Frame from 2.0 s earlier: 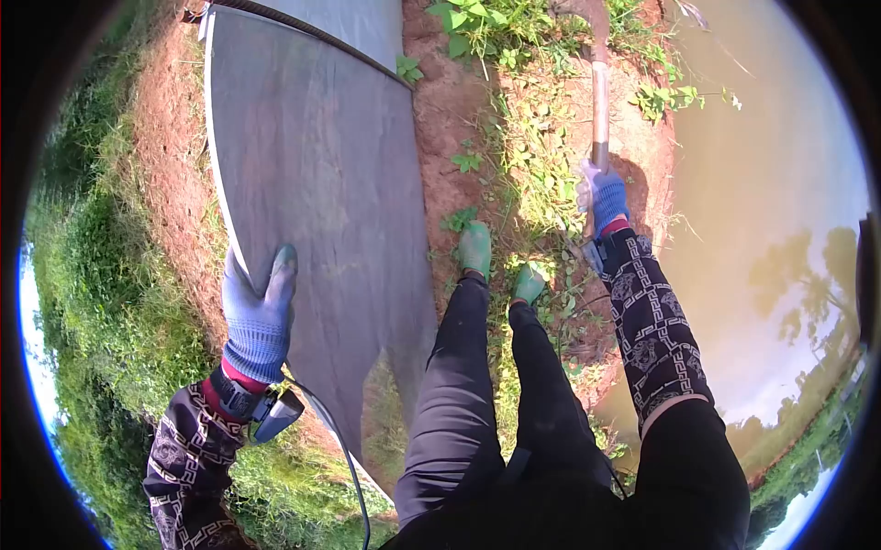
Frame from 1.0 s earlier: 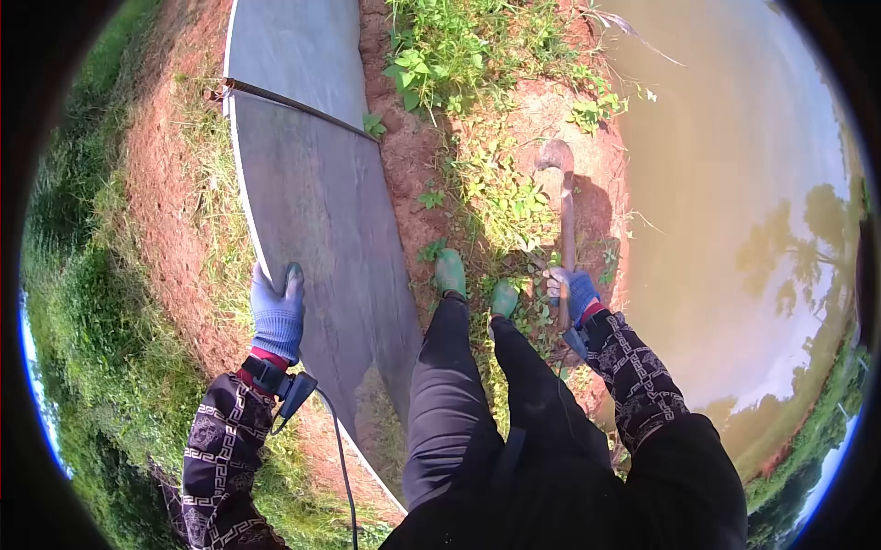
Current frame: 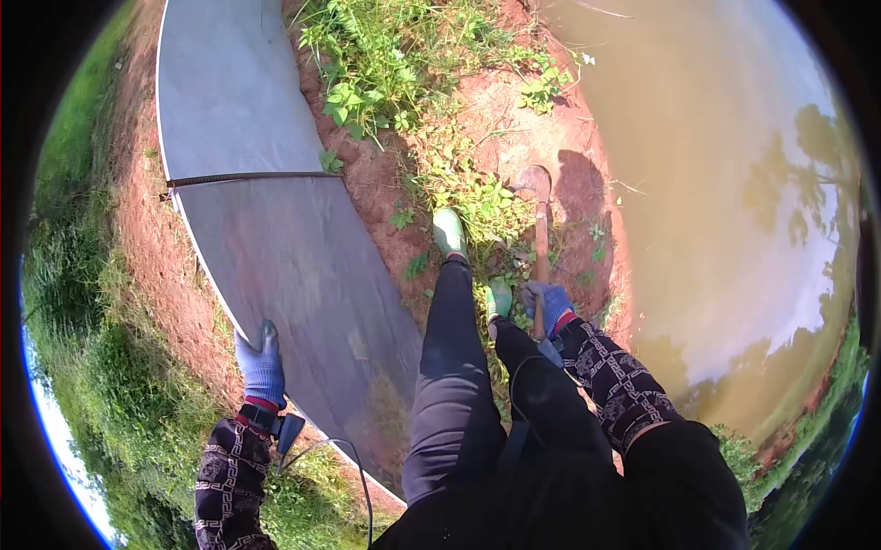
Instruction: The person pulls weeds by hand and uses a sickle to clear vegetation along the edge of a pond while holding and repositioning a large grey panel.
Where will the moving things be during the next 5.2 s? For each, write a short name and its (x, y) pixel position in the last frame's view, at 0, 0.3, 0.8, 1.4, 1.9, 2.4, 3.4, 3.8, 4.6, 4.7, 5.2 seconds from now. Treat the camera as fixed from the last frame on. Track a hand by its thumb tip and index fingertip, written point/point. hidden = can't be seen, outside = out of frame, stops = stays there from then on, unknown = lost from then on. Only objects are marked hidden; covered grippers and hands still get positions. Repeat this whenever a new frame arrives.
sickle with wooden handle: (542, 236) (608, 173) (439, 140) (569, 142) (497, 123) (570, 37) (520, 119) (495, 79) (488, 116) (500, 134) (518, 104)
left hand: (271, 325)/(253, 314) (272, 327)/(253, 316) (274, 335)/(258, 327) (256, 308)/(239, 296) (221, 242)/(209, 234) (220, 249)/(205, 244) (220, 255)/(204, 251) (220, 259)/(202, 256) (221, 240)/(204, 239) stops
right hand: (529, 281)/(527, 287) (586, 202)/(581, 203) (446, 186)/(447, 195) (537, 192)/(533, 197) (497, 172)/(503, 180) (532, 58)/(531, 63) (508, 163)/(511, 168) (485, 105)/(487, 112) (491, 160)/(497, 165) (506, 179)/(511, 184) (505, 146)/(510, 150)

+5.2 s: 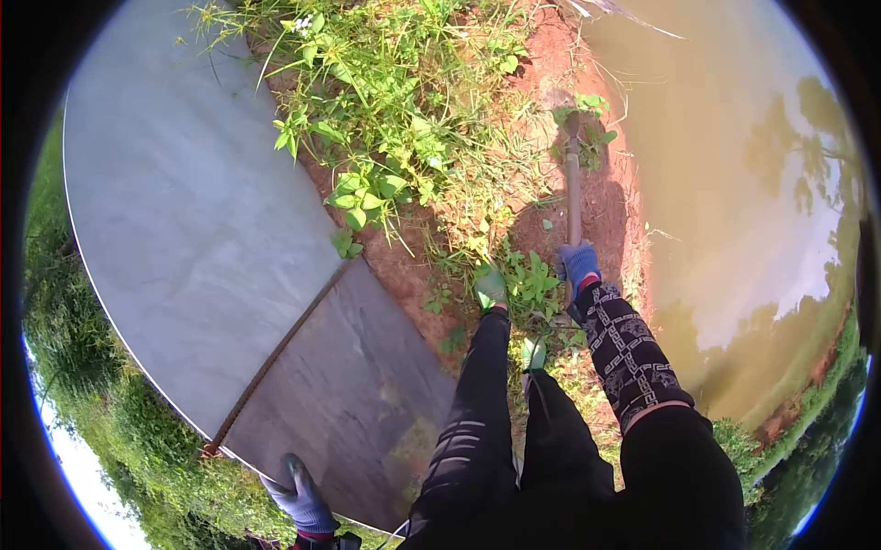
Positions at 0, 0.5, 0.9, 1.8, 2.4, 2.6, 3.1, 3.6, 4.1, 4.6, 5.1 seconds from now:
sickle with wooden handle: (574, 186) (597, 140) (629, 151) (610, 203) (604, 125) (532, 227) (547, 154) (587, 212) (532, 150) (591, 78) (569, 148)
left hand: (293, 464)/(270, 454) (294, 464)/(270, 454) (293, 465)/(270, 455) (271, 448)/(254, 433) (268, 444)/(248, 432) (267, 444)/(250, 432) stops
right hand: (559, 244)/(563, 246) (565, 190)/(564, 195) (595, 203)/(593, 207) (598, 286)/(602, 286) (562, 183)/(567, 189) (539, 286)/(546, 284) (535, 214)/(540, 218) (603, 287)/(608, 284) (529, 209)/(533, 215) (562, 136)/(562, 140) (571, 220)/(577, 222)

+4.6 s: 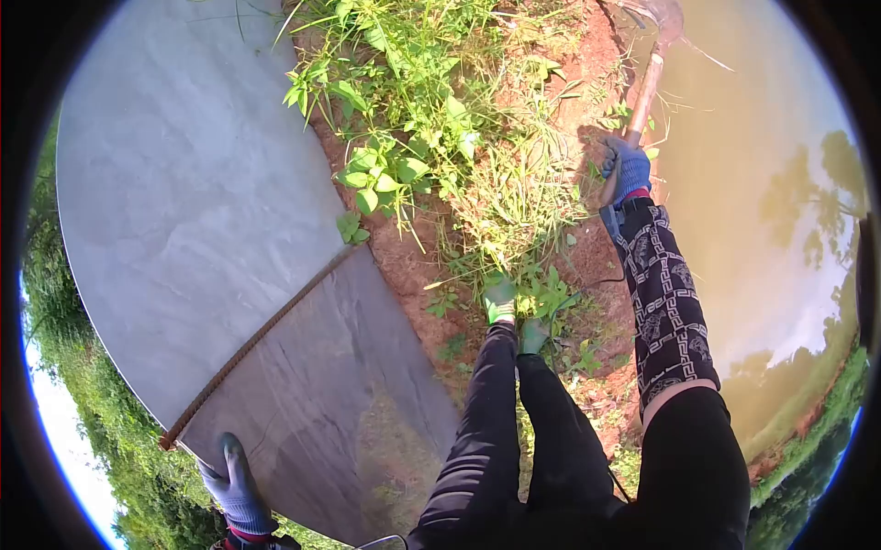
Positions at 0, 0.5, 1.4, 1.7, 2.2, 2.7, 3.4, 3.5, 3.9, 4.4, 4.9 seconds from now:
sickle with wooden handle: (647, 89) (612, 161) (628, 140) (594, 150) (627, 96) (652, 153) (633, 160) (641, 110) (606, 167) (652, 252) (566, 228)
right hand: (607, 146)/(606, 150) (604, 239)/(609, 242) (623, 219)/(628, 221) (594, 212)/(598, 215) (600, 163)/(604, 169) (634, 232)/(638, 234) (622, 236)/(627, 240) (628, 198)/(633, 200) (600, 222)/(604, 227) (630, 327)/(634, 328) (564, 307)/(570, 308)

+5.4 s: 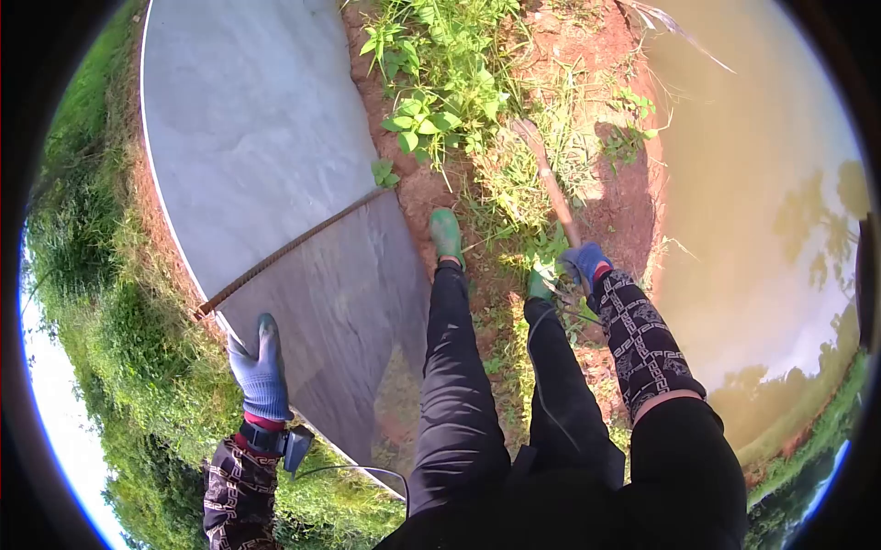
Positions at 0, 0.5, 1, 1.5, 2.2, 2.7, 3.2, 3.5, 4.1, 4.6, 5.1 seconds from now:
sickle with wooden handle: (555, 195) (571, 111) (605, 183) (586, 225) (649, 53) (635, 125) (685, 260) (721, 295) (674, 404) (658, 443) (656, 431)
left hand: (265, 324)/(254, 311) (267, 326)/(254, 313) (268, 326)/(254, 311) (268, 327)/(254, 311) (267, 326)/(254, 311) (268, 326)/(253, 309) (266, 325)/(252, 310) (264, 325)/(249, 319) (261, 334)/(247, 323) (269, 317)/(241, 294) (270, 306)/(240, 283)
right hand: (565, 253)/(572, 258) (549, 181)/(551, 187) (600, 248)/(605, 248) (589, 290)/(593, 295) (619, 96)/(620, 101) (609, 184)/(614, 190) (660, 321)/(656, 324) (689, 389)/(695, 385) (668, 463)/(679, 455) (648, 480)/(652, 477) (645, 477)/(650, 473)

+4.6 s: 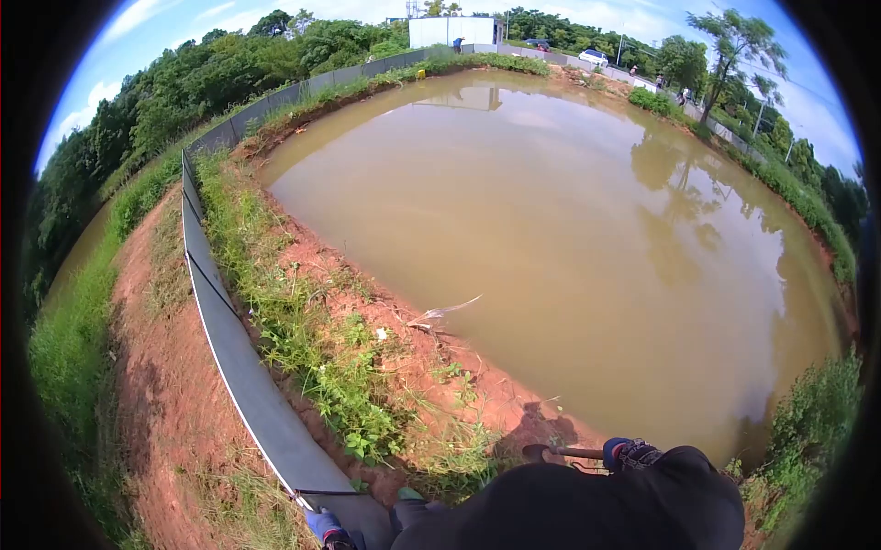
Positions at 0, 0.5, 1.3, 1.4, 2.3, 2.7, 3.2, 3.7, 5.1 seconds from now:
sickle with wooden handle: (567, 452) (555, 451) (557, 453) (557, 453) (552, 454) (552, 451) (548, 449) (544, 441) (533, 447)
right hand: (601, 467)/(607, 463) (597, 468)/(602, 465) (600, 466)/(605, 462) (600, 466)/(604, 461) (593, 461)/(599, 458) (595, 460)/(600, 456) (590, 456)/(596, 452) (588, 451)/(591, 446) (574, 453)/(581, 453)

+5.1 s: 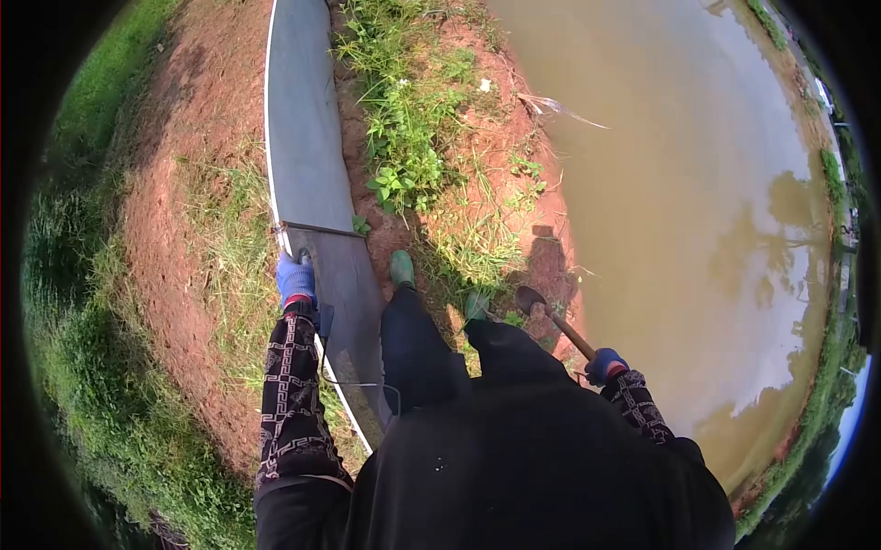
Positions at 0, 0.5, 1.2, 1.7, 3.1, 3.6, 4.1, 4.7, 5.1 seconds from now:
sickle with wooden handle: (562, 324) (552, 311) (525, 279) (499, 260) (461, 233) (447, 240) (446, 237) (452, 241) hidden
broad-leaved green weed: (390, 184) (390, 184) (390, 184) (390, 184) (390, 184) (390, 184) (413, 169) (406, 165) (414, 161)
left hand: (303, 251)/(290, 252) (305, 251)/(292, 250) (305, 252)/(294, 252) (310, 250)/(299, 247) (466, 249)/(476, 259) (460, 243)/(465, 249) stops
right hand: (588, 368)/(591, 373) (580, 350)/(583, 351) (562, 318)/(565, 314) (540, 286)/(543, 285) (465, 247)/(463, 257) (445, 213)/(457, 216) (407, 190)/(405, 183) (385, 195)/(380, 189) (384, 191)/(388, 190)

